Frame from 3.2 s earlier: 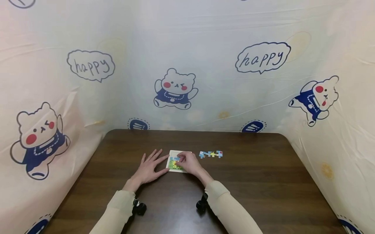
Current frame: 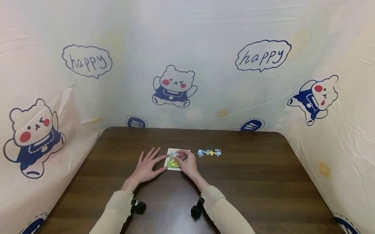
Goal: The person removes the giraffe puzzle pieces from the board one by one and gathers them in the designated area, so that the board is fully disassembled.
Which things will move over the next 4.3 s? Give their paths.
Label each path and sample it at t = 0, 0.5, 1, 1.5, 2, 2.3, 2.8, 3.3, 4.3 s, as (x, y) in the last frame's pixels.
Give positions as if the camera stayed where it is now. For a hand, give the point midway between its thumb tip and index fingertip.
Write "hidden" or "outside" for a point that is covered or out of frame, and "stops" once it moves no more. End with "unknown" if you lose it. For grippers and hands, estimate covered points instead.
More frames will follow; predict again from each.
blue and green edge puzzle piece: (172, 155) (182, 153) (198, 156) (200, 159) stops
right hand: (170, 156) (179, 154) (195, 158) (197, 160) (197, 161) (198, 160) (192, 157) (176, 158) (172, 160)

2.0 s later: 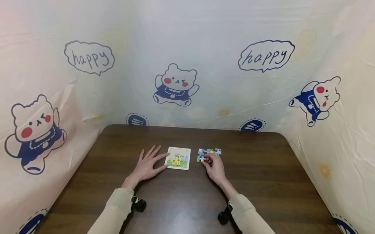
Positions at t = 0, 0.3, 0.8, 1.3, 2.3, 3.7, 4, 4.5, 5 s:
right hand: (198, 160) (198, 159) (193, 156) (176, 157) (173, 159) stops

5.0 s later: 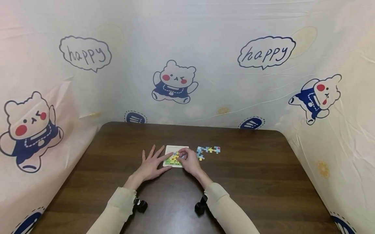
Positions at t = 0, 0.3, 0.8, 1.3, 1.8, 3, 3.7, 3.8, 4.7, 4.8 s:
yellow giraffe body puzzle piece: (176, 155) (178, 153) (185, 152) (198, 154) (208, 157) (207, 160) stops
right hand: (172, 156) (174, 154) (181, 151) (194, 153) (205, 156) (201, 156) (178, 157) (177, 157) stops

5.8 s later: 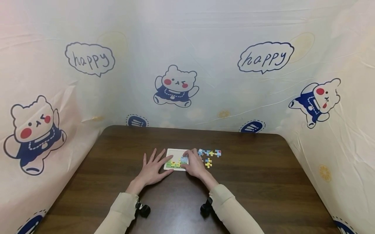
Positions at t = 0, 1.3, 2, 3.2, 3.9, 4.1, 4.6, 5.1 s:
light blue edge puzzle piece: (185, 160) (184, 159) (184, 160) (189, 158) (213, 161) (218, 161) stops
right hand: (176, 161) (177, 160) (178, 162) (182, 160) (206, 162) (212, 162) (213, 162) (217, 159)

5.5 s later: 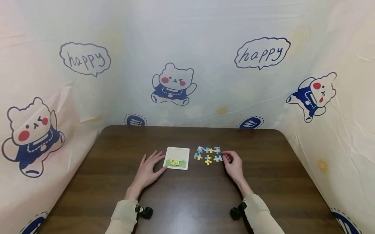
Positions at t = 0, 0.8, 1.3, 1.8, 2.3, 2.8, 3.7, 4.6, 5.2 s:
right hand: (218, 156) (211, 153) (167, 161) (165, 165) stops

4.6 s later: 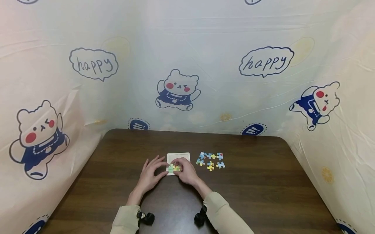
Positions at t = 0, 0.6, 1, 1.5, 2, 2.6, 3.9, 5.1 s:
green corner puzzle piece: (171, 168) (171, 169) (171, 168) (171, 168) (171, 168) (171, 168) (185, 163) (198, 174)
right hand: (167, 168) (168, 168) (167, 169) (167, 169) (166, 169) (166, 169) (180, 164) (193, 177)

